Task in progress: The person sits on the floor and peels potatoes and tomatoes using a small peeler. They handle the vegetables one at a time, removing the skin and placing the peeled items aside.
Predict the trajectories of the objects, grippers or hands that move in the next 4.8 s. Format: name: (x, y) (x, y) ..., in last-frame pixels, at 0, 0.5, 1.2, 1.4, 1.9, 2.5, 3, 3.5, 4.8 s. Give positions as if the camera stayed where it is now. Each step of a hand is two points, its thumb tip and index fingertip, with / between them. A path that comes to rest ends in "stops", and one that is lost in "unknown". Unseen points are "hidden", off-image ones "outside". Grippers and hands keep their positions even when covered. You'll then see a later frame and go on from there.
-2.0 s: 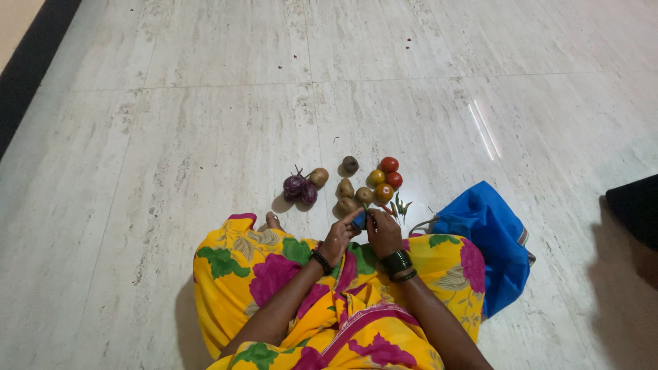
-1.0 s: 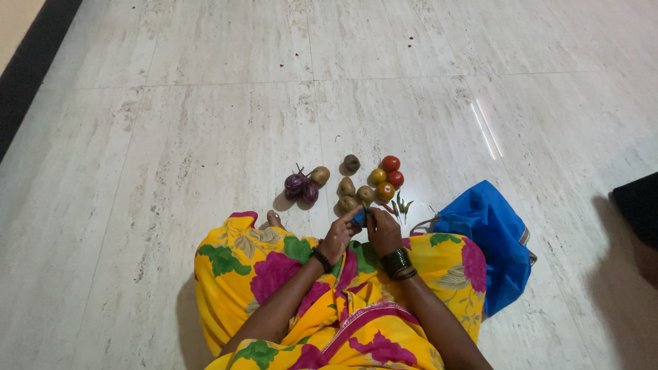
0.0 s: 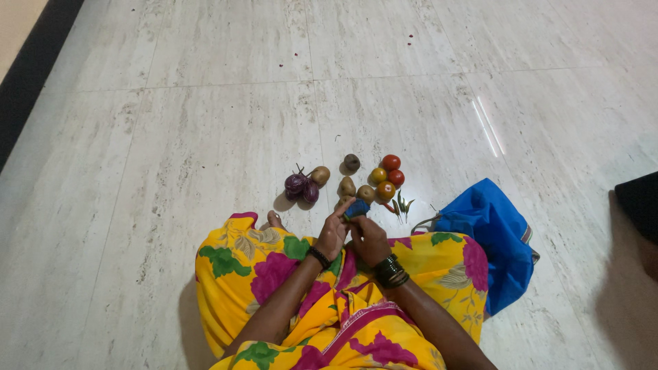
green chili: (347, 218) (354, 214) (364, 209) (366, 208) (363, 209) (353, 212) (353, 211) (358, 209) (352, 212)
right hand: (352, 227)/(353, 221) (349, 229)/(352, 224) (364, 216)/(368, 213) (366, 216)/(369, 211) (365, 215)/(369, 211) (357, 221)/(361, 215) (357, 220)/(360, 216) (362, 216)/(365, 212) (356, 220)/(361, 217)

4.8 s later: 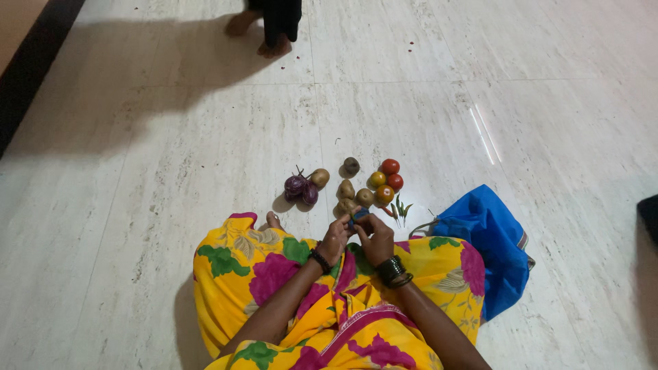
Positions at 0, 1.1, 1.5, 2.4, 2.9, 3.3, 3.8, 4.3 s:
green chili: (352, 218) (350, 221) (368, 215) (367, 216) (365, 214) (352, 217) (348, 219) (348, 221)
right hand: (356, 226)/(361, 223) (354, 230)/(357, 223) (368, 218)/(373, 214) (370, 217)/(372, 213) (367, 216)/(371, 212) (356, 226)/(358, 221) (353, 229)/(355, 222) (351, 230)/(354, 223)

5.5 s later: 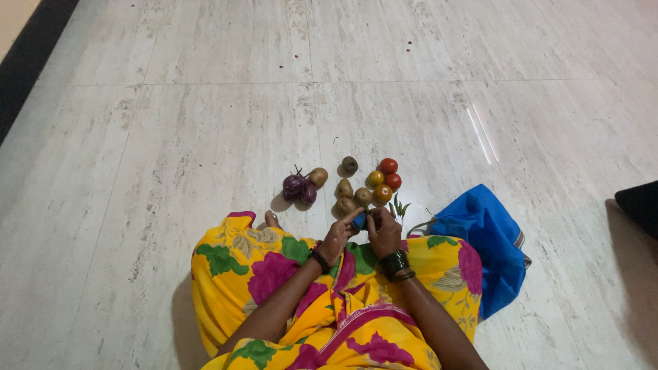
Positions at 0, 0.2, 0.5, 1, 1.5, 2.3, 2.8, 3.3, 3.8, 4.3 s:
green chili: (366, 214) (357, 214) (362, 214) (353, 218) (349, 221) (356, 216) (360, 214) (370, 212) (361, 215) (356, 217)
right hand: (367, 216)/(370, 213) (359, 223)/(361, 218) (363, 219)/(367, 215) (358, 225)/(360, 220) (352, 230)/(355, 223) (360, 222)/(360, 216) (363, 220)/(365, 214) (370, 215)/(374, 210) (363, 220)/(365, 215) (358, 225)/(361, 220)

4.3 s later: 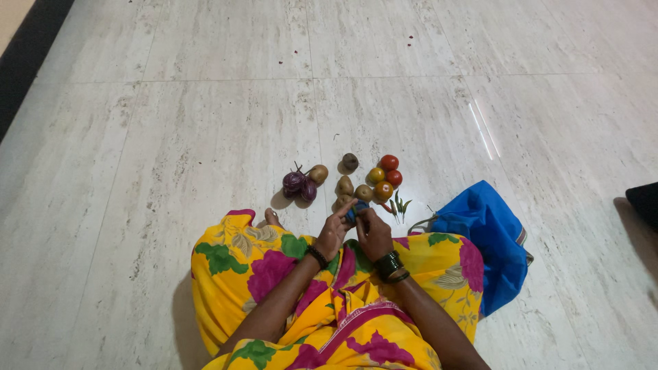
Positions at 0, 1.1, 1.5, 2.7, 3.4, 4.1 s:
green chili: (355, 212) (363, 208) (349, 214) (364, 211) (368, 212) hidden

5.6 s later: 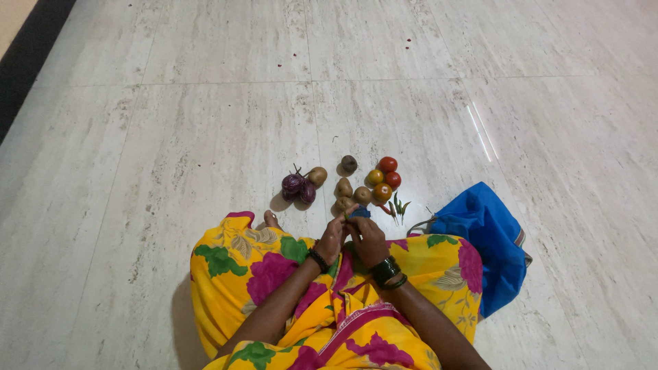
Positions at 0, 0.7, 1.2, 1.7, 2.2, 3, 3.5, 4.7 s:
green chili: hidden hidden (349, 218) (344, 220) (352, 217) (365, 212) stops
left hand: (341, 219)/(356, 209) (345, 218)/(359, 210) (340, 216)/(357, 206) (340, 218)/(355, 207) (339, 217)/(356, 205) (345, 220)/(360, 211) (344, 217)/(360, 206) (331, 207)/(350, 199)
right hand: (350, 226)/(352, 219) (358, 221)/(358, 213) (353, 225)/(356, 217) (350, 228)/(352, 221) (347, 232)/(348, 224) (368, 214)/(369, 207) (365, 212)/(365, 205) (483, 231)/(483, 227)

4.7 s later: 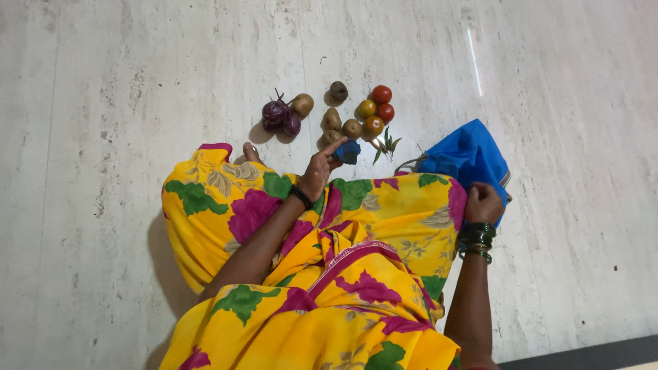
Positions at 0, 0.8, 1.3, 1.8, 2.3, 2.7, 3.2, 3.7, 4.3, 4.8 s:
small blue scrubbing cloth: (347, 152) (348, 154) (355, 140) (358, 117) (352, 121) (353, 121) (349, 121) (349, 125) stops
green chili: hidden hidden (479, 125) (379, 108) (362, 114) (362, 113) (358, 113) (354, 117) (335, 122) (341, 121)
left hand: (323, 148)/(344, 140) (321, 148)/(346, 141) (315, 143)/(351, 126) (323, 112)/(359, 104) (329, 116)/(356, 108) (326, 116)/(355, 110) (319, 117)/(349, 111) (319, 119)/(352, 114) (317, 127)/(342, 123) (321, 128)/(345, 123)
right hand: (476, 184)/(476, 180) (460, 185)/(464, 184) (478, 139)/(476, 127) (378, 119)/(379, 107) (362, 123)/(367, 117) (362, 123)/(367, 109) (360, 126)/(362, 111) (354, 130)/(356, 113) (337, 140)/(338, 122) (343, 139)/(343, 122)

